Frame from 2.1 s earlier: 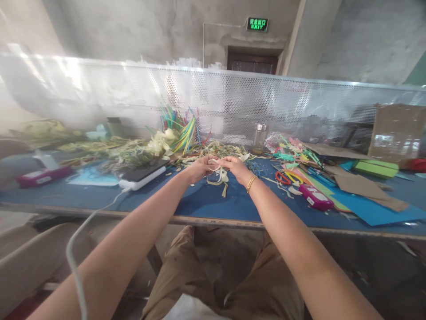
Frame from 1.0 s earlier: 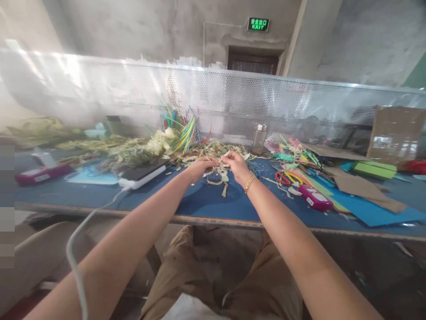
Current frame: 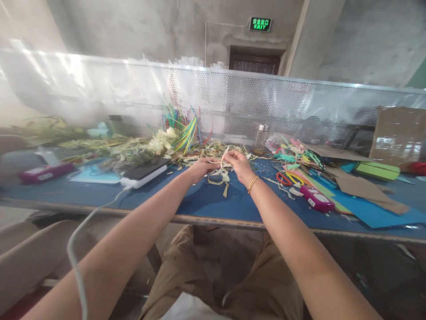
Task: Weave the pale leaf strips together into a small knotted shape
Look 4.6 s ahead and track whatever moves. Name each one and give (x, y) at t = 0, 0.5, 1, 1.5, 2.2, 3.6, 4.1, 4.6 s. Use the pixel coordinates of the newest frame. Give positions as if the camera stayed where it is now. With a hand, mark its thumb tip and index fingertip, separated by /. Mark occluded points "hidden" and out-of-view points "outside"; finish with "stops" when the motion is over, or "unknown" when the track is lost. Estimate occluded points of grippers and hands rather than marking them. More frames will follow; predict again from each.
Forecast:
left hand: (222, 166)/(220, 165) (221, 163)/(219, 163) (222, 165)/(221, 166) (220, 164)/(218, 165) (220, 165)/(218, 163) (222, 165)/(221, 161) (222, 164)/(221, 162) (214, 159)/(213, 159)
right hand: (224, 155)/(226, 158) (222, 161)/(222, 162) (225, 158)/(228, 158) (224, 158)/(228, 156) (220, 162)/(220, 164) (224, 156)/(226, 160) stops

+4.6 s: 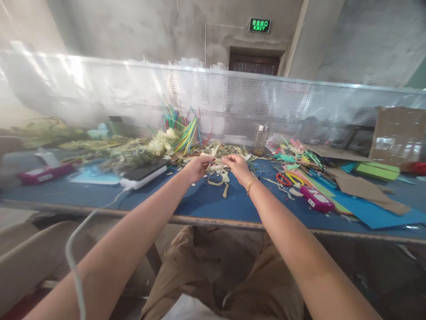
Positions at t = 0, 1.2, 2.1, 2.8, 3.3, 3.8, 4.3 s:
left hand: (214, 159)/(212, 159) (218, 163)/(214, 161) (216, 158)/(212, 158) (220, 164)/(216, 159) (218, 161)/(214, 159) (219, 163)/(216, 160) (221, 163)/(218, 161)

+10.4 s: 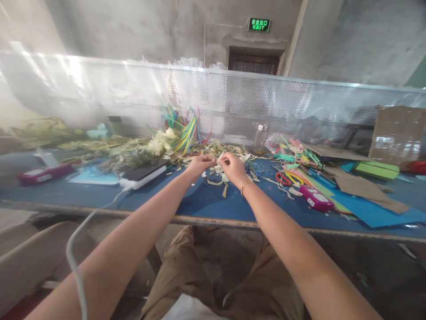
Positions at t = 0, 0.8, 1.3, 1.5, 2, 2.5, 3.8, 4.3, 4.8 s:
left hand: (218, 163)/(216, 163) (219, 161)/(217, 163) (217, 160)/(215, 162) (217, 161)/(214, 163) (219, 162)/(214, 162) (219, 163)/(217, 162) (220, 166)/(216, 158) (219, 169)/(216, 161) (224, 173)/(222, 168)

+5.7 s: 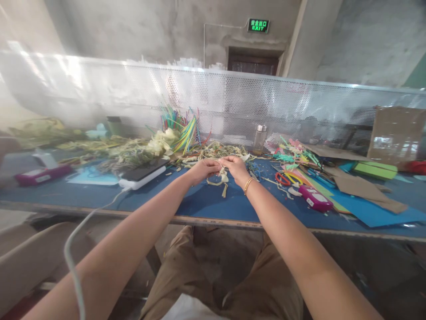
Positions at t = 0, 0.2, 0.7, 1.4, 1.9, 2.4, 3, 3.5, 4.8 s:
pale leaf strips: (222, 166) (222, 166) (221, 167) (215, 162) (214, 162) (215, 161) (216, 159) (221, 162) (220, 162)
left hand: (223, 167)/(220, 170) (223, 168)/(222, 170) (223, 167)/(220, 169) (216, 159)/(213, 161) (212, 157)/(210, 157) (215, 158)/(212, 160) (218, 163)/(214, 161) (219, 164)/(219, 165) (215, 160)/(214, 160)

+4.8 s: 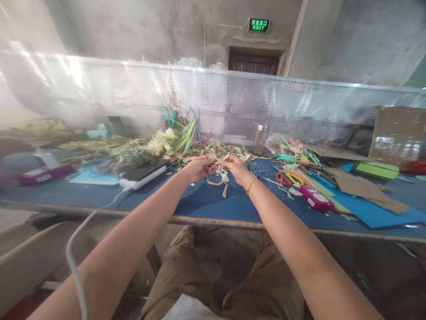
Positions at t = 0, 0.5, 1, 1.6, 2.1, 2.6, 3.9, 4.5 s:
pale leaf strips: (220, 162) (220, 159) (219, 158) (220, 160) (220, 162) (220, 162) (219, 168) (219, 171)
left hand: (215, 160)/(215, 160) (217, 161)/(218, 157) (218, 160)/(218, 158) (221, 164)/(220, 165) (220, 164)/(220, 165) (217, 159)/(217, 158) (223, 165)/(223, 168) (222, 165)/(222, 170)

